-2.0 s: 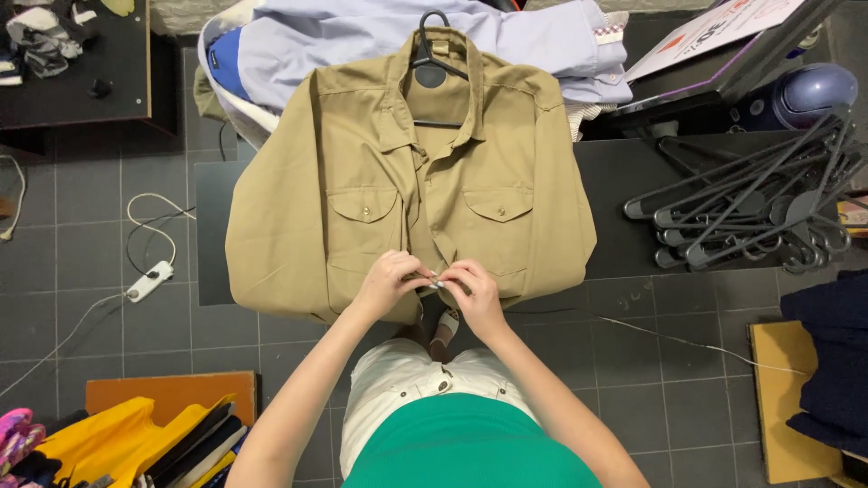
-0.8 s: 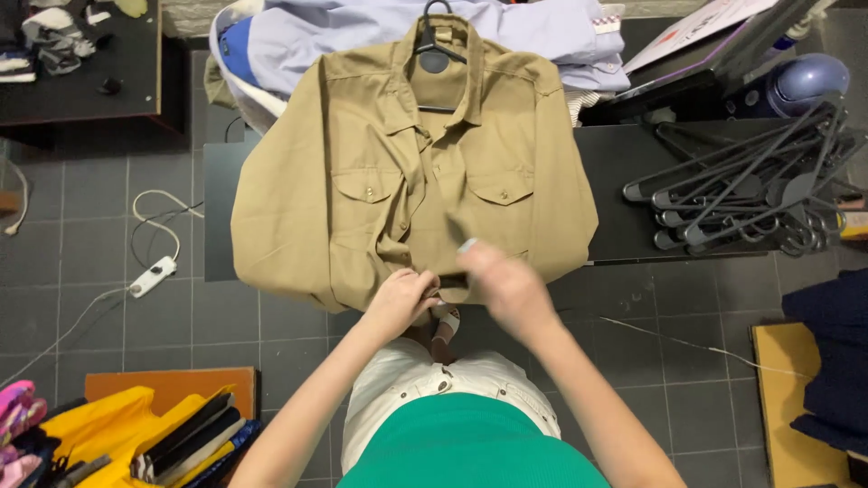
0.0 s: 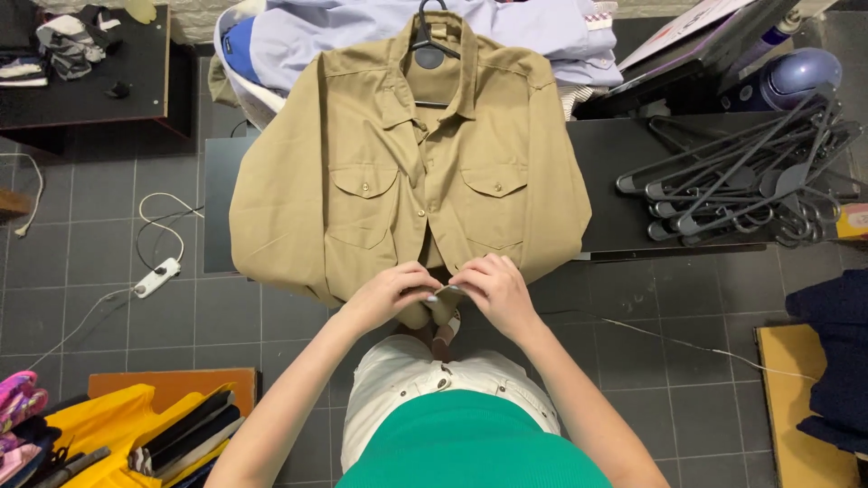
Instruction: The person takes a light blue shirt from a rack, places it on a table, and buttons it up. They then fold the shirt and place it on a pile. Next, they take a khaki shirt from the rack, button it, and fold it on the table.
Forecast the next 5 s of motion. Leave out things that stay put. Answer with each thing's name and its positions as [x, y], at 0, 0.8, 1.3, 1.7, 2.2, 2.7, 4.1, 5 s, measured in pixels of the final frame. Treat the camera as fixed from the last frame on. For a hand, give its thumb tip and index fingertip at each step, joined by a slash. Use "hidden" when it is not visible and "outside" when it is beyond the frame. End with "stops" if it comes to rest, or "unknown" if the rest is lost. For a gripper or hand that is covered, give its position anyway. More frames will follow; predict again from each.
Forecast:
black plastic hanger: [429, 57] [429, 57] [429, 57] [429, 57] [429, 57] [427, 55] [764, 211] [775, 185]
left hand: [432, 293]/[441, 288] [393, 254]/[391, 243] [359, 271]/[352, 263] [383, 232]/[365, 214] [205, 170]/[209, 170] [320, 167]/[317, 136] [411, 199]/[414, 192] [468, 188]/[468, 179]
right hand: [456, 281]/[456, 284] [508, 278]/[502, 276] [617, 277]/[602, 270] [489, 226]/[519, 190] [595, 168]/[597, 168] [439, 96]/[449, 70] [762, 218]/[751, 209] [750, 194]/[739, 207]

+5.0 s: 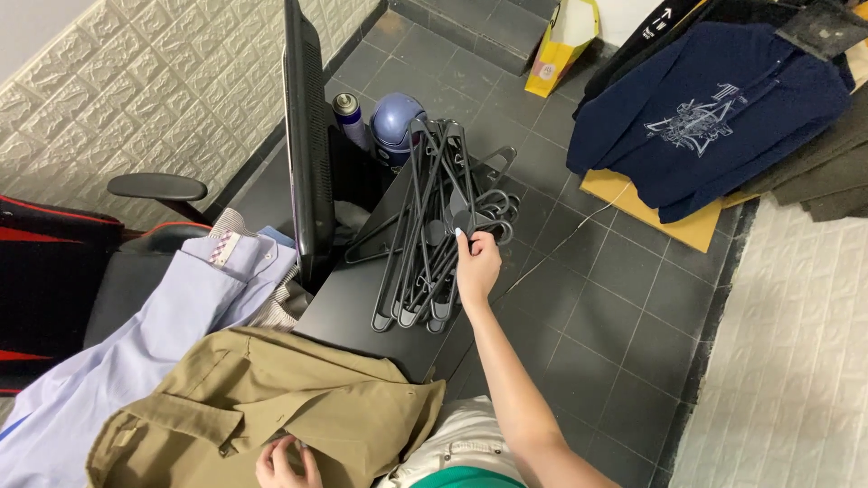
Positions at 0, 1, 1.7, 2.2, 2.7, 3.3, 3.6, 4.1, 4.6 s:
khaki button-up shirt: [271, 420] outside outside outside outside outside outside outside outside
left hand: [298, 442]/[291, 437] [304, 481]/[286, 479] outside outside outside unknown
right hand: [462, 233]/[468, 243] [205, 412]/[207, 364] outside outside outside outside outside outside outside

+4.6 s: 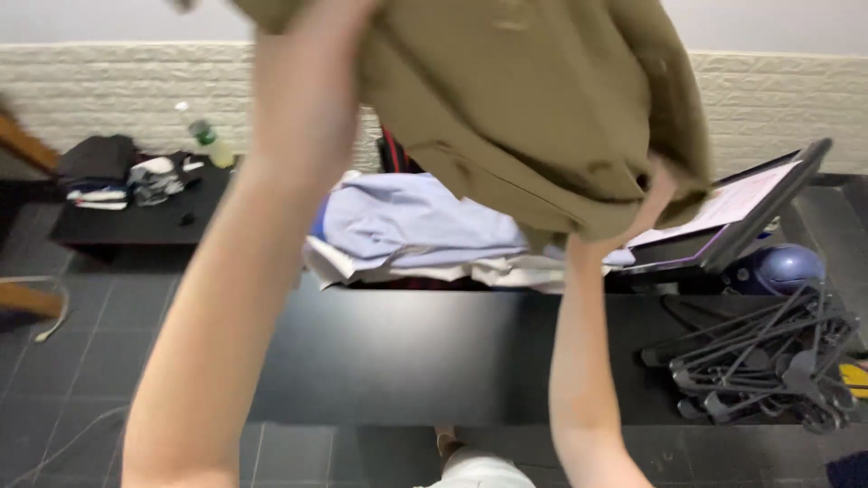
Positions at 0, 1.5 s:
khaki button-up shirt: [522, 108] [455, 225]
left hand: outside [438, 227]/[430, 206]
right hand: [574, 175]/[618, 154] [492, 246]/[504, 213]

